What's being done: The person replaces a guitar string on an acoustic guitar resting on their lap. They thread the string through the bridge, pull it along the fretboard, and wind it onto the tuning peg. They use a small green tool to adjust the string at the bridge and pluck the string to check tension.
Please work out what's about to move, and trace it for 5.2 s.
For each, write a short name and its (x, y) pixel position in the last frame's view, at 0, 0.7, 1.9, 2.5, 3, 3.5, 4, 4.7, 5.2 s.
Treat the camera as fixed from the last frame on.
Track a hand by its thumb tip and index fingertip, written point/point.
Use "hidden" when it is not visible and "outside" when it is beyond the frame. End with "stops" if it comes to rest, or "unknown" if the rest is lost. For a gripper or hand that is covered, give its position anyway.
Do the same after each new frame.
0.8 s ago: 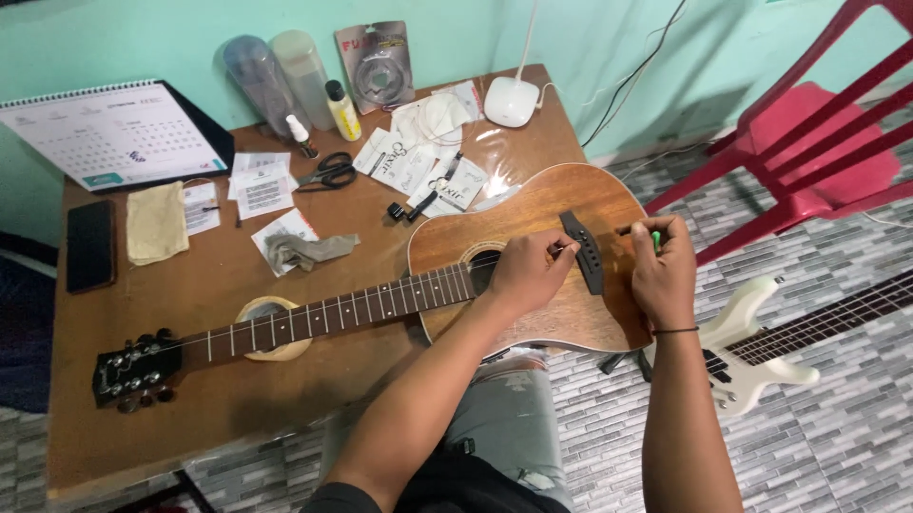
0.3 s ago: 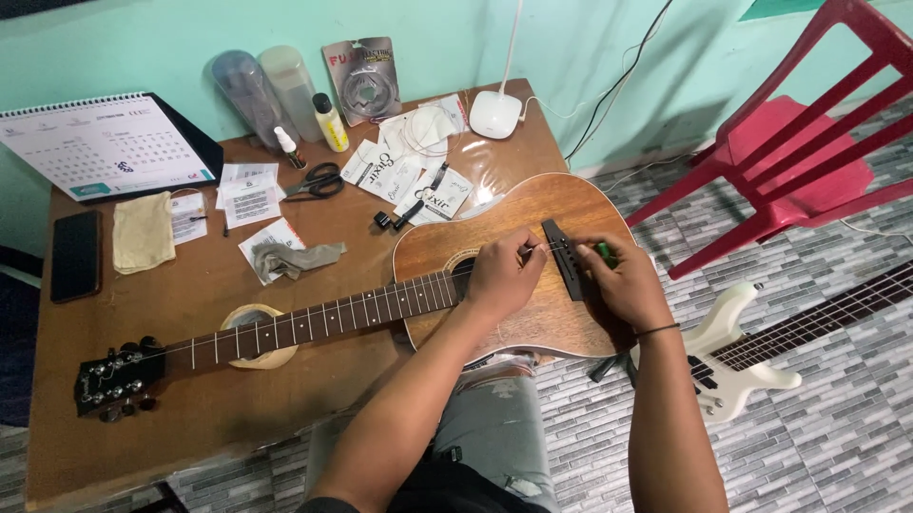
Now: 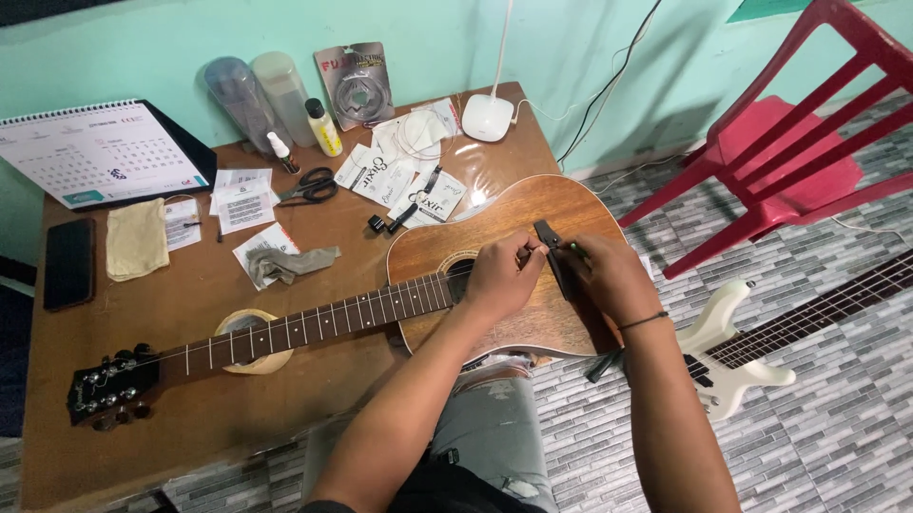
small green-handled tool: (573, 249) hidden hidden hidden hidden (302, 222) stops
thin metal guitar string: (534, 249) (529, 250) (180, 413) (155, 392) (152, 381) (111, 414) outside (155, 496) (108, 497)
left hand: (539, 250)/(542, 255) (535, 250)/(540, 255) (147, 452)/(185, 468) (142, 422)/(168, 428) (142, 416)/(173, 409) (119, 434)/(150, 428) outside outside outside/(130, 456)
right hand: (561, 257)/(562, 252) (568, 244)/(564, 240) (252, 231)/(265, 230) (317, 219)/(309, 221) (270, 227)/(267, 219) (92, 406)/(94, 411) outside (186, 467)/(165, 472) (136, 477)/(104, 482)

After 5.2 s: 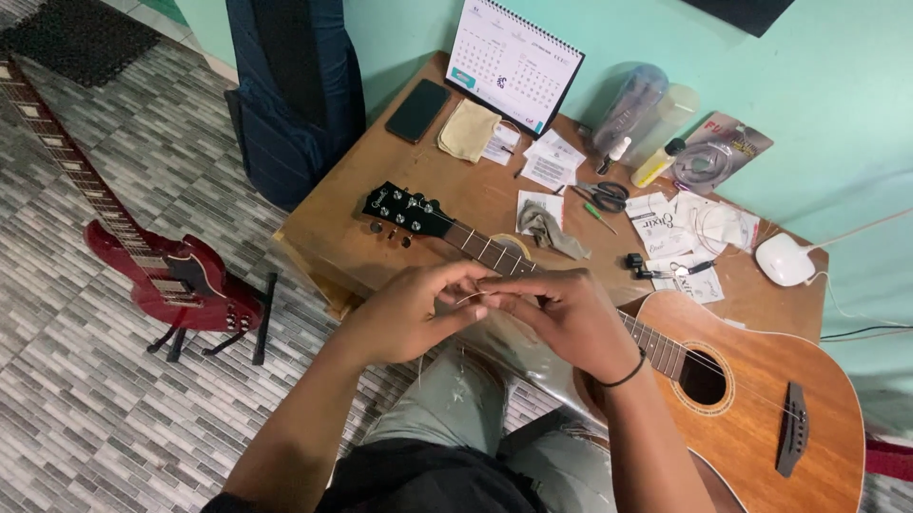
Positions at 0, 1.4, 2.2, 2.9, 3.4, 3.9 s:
thin metal guitar string: (474, 296) (508, 248) (499, 241) (493, 243) (462, 212) (513, 165)
left hand: (486, 314)/(499, 283) (487, 251)/(489, 246) (487, 234)/(491, 238) (453, 191)/(457, 201) (342, 80)/(346, 80) (452, 88)/(456, 102)
right hand: (493, 300)/(479, 286) (532, 261)/(537, 245) (498, 252)/(509, 234) (508, 277)/(508, 279) (501, 233)/(505, 223) (528, 182)/(532, 180)

